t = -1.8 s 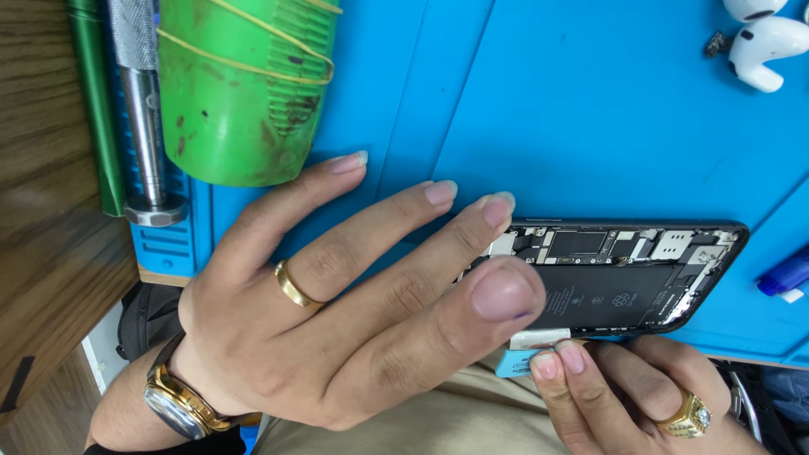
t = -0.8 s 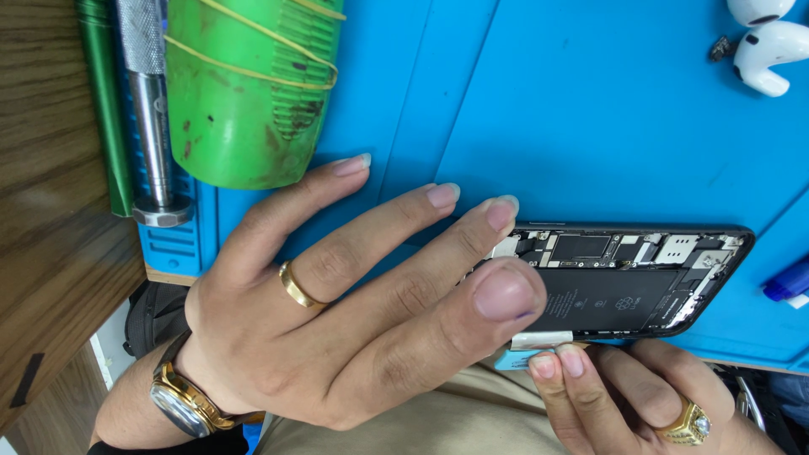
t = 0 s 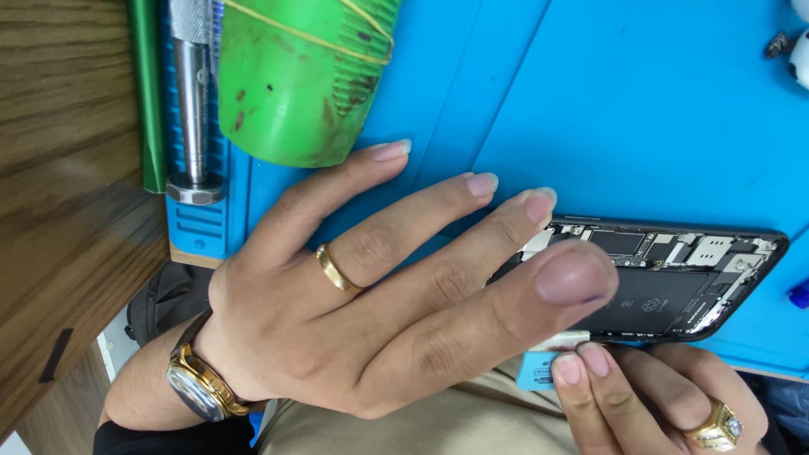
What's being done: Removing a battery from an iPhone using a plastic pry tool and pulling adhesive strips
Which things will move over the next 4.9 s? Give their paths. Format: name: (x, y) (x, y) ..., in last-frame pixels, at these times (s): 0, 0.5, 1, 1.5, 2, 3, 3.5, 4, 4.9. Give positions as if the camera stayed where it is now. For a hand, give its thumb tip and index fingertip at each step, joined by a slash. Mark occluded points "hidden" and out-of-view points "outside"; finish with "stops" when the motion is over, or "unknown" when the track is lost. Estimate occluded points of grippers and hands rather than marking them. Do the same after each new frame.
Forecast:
opened black iPhone: (626, 281) (621, 285) (620, 283) (621, 284) (621, 285) (694, 364) (722, 398) (678, 352) (665, 317)
blue pry tool with metal blade: (550, 360) (547, 349) (545, 347) (544, 344) (542, 345) (550, 386) (563, 374) stops
yellow squeeze bottle with needle tip: hidden hidden hidden hidden hidden hidden hidden (791, 382) (693, 421)
left hand: (596, 300)/(577, 257) (571, 298)/(572, 257) (589, 302)/(569, 261) (583, 298)/(566, 258) (576, 291)/(563, 256) (548, 393)/(573, 312) (555, 394)/(648, 349) (542, 394)/(552, 278) (521, 340)/(536, 300)
right hand: (583, 370)/(570, 367) (584, 352)/(564, 359) (581, 356)/(561, 356) (585, 358)/(556, 360) (583, 358)/(553, 360) outside/(639, 416) outside (759, 413)/outside (652, 448)/(748, 373)

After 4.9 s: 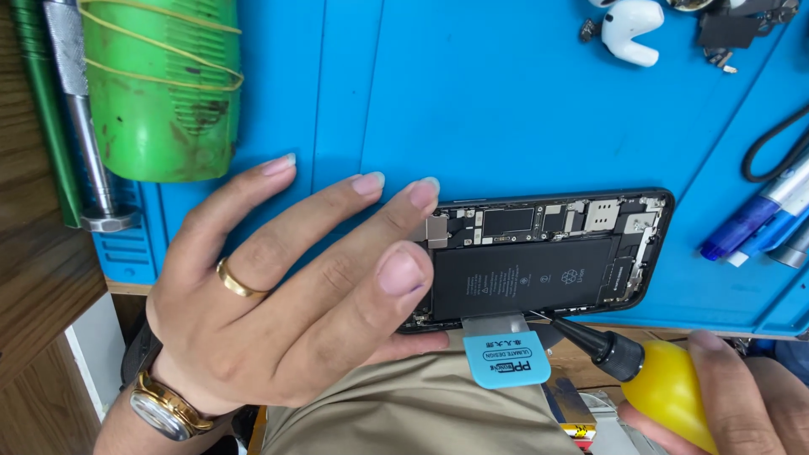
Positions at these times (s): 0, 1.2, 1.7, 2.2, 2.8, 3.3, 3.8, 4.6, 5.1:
opened black iPhone: (528, 260) (528, 283) (588, 284) (619, 251) (628, 250) (634, 234) (621, 229) (603, 228) (597, 229)
blue pry tool with metal blade: (503, 353) (503, 353) (503, 353) (503, 353) (533, 347) (513, 339) (503, 333) (499, 328) (497, 327)
left hand: (434, 304)/(412, 257) (449, 360)/(405, 268) (484, 339)/(435, 246) (515, 329)/(526, 232) (519, 325)/(587, 258) (528, 327)/(533, 245) (510, 330)/(500, 241) (467, 267)/(482, 234) (492, 326)/(477, 232)

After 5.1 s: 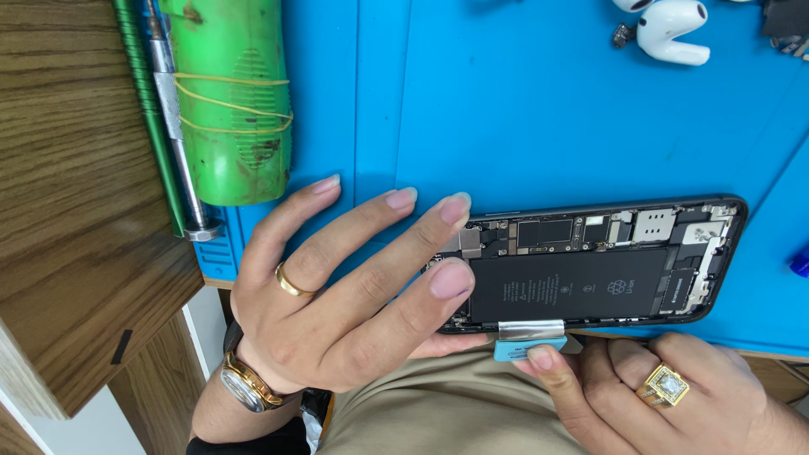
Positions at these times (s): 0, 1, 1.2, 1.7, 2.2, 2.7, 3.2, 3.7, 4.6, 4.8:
opened black iPhone: (578, 267) (578, 267) (579, 267) (574, 268) (574, 270) (569, 272) (547, 279) (537, 252) (549, 294) (549, 263)
blue pry tool with metal blade: (530, 341) (530, 340) (531, 340) (535, 361) (590, 353) (574, 351) (573, 402) hidden hidden outside
left hand: (484, 347)/(457, 269) (486, 350)/(456, 265) (487, 349)/(458, 266) (476, 347)/(451, 270) (478, 354)/(448, 263) (478, 356)/(442, 264) (462, 340)/(418, 277) (470, 316)/(430, 226) (433, 373)/(417, 332) (471, 345)/(438, 263)
right hand: (554, 371)/(545, 355) (560, 363)/(542, 353) (548, 372)/(544, 353) (562, 391)/(545, 355) (592, 409)/(610, 338) (605, 380)/(588, 361) (605, 410)/(588, 386) outside outside outside

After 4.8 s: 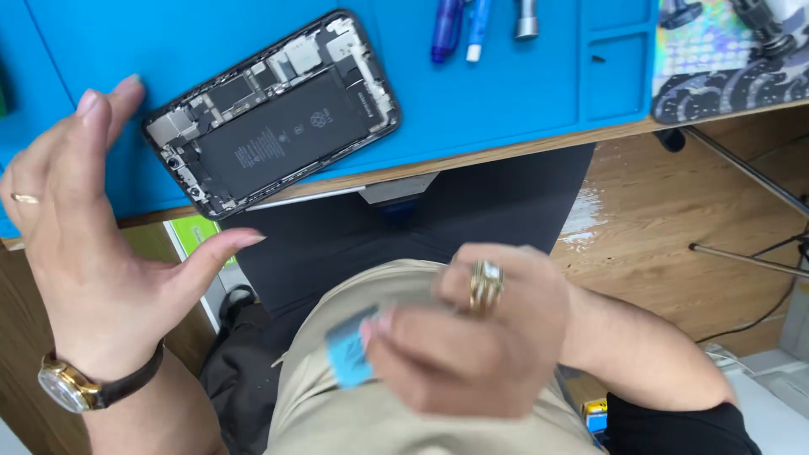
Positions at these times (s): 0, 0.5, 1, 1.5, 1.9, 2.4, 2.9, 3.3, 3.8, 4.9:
opened black iPhone: (271, 115) (265, 112) (250, 116) (245, 114) (250, 114) (263, 115) (267, 115) (271, 112) (286, 104) (287, 102)
blue pry tool with metal blade: (355, 346) (374, 179) (367, 169) (349, 154) (331, 160) (358, 154) (382, 158) (361, 161) (379, 153) (333, 160)
left hand: (264, 230)/(95, 99) (258, 182)/(96, 95) (217, 202)/(84, 82) (205, 197)/(103, 87) (201, 204)/(111, 85) (216, 216)/(138, 89) (215, 208)/(143, 88) (223, 210)/(151, 94) (239, 214)/(173, 107) (249, 207)/(168, 104)
right hand: (377, 336)/(378, 344) (397, 166)/(394, 169) (387, 154)/(369, 160) (363, 133)/(352, 146) (353, 152)/(330, 153) (384, 139)/(354, 145) (415, 158)/(371, 148) (391, 164)/(358, 155) (398, 150)/(370, 133) (373, 188)/(337, 162)

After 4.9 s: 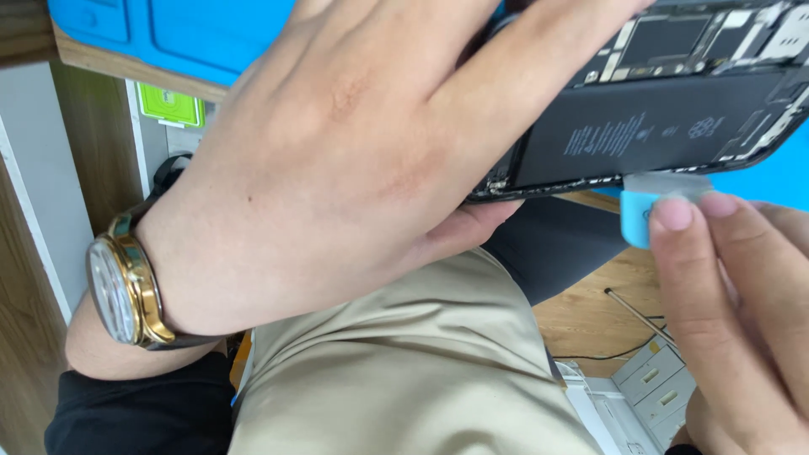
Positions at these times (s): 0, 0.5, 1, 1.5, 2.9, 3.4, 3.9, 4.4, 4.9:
opened black iPhone: (652, 99) (685, 75) (703, 1) hidden hidden hidden hidden hidden (657, 100)
blue pry tool with metal blade: (660, 207) (649, 216) (636, 230) (637, 238) (671, 204) (674, 207) (682, 214) (662, 220) (658, 221)
left hand: (458, 180)/(558, 22) (516, 96)/outside (600, 290)/(645, 3) unknown
right hand: (753, 297)/(669, 215) (652, 262)/(649, 219) (652, 275)/(641, 229) (662, 264)/(644, 239) (725, 221)/(687, 186) (752, 210)/(681, 188) (754, 229)/(702, 193) (726, 246)/(681, 213) (696, 257)/(684, 215)

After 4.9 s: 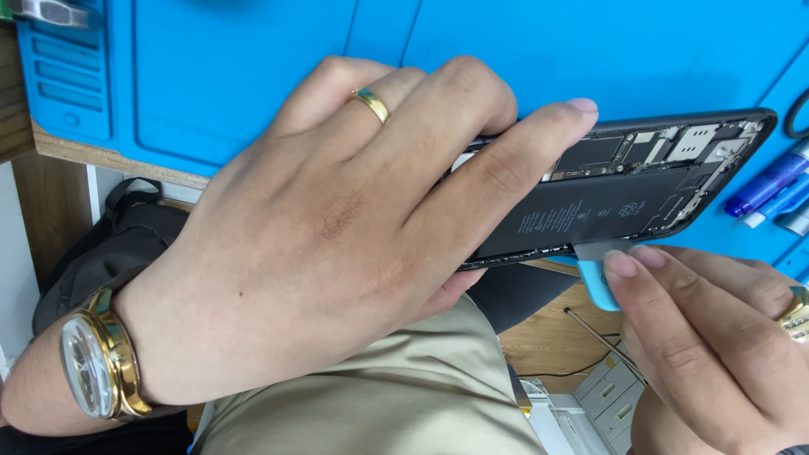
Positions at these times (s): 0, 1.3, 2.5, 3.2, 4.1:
opened black iPhone: (597, 191) (612, 182) (600, 182) (609, 177) (592, 201)
blue pry tool with metal blade: (605, 272) (598, 284) (622, 274) (634, 272) (593, 279)
left hand: (542, 305)/(582, 119) (527, 303)/(591, 141) (516, 284)/(581, 144) (518, 275)/(594, 133) (515, 256)/(590, 122)
right hand: (638, 306)/(627, 268) (604, 292)/(606, 280) (650, 311)/(625, 266) (657, 292)/(640, 270) (630, 297)/(607, 285)

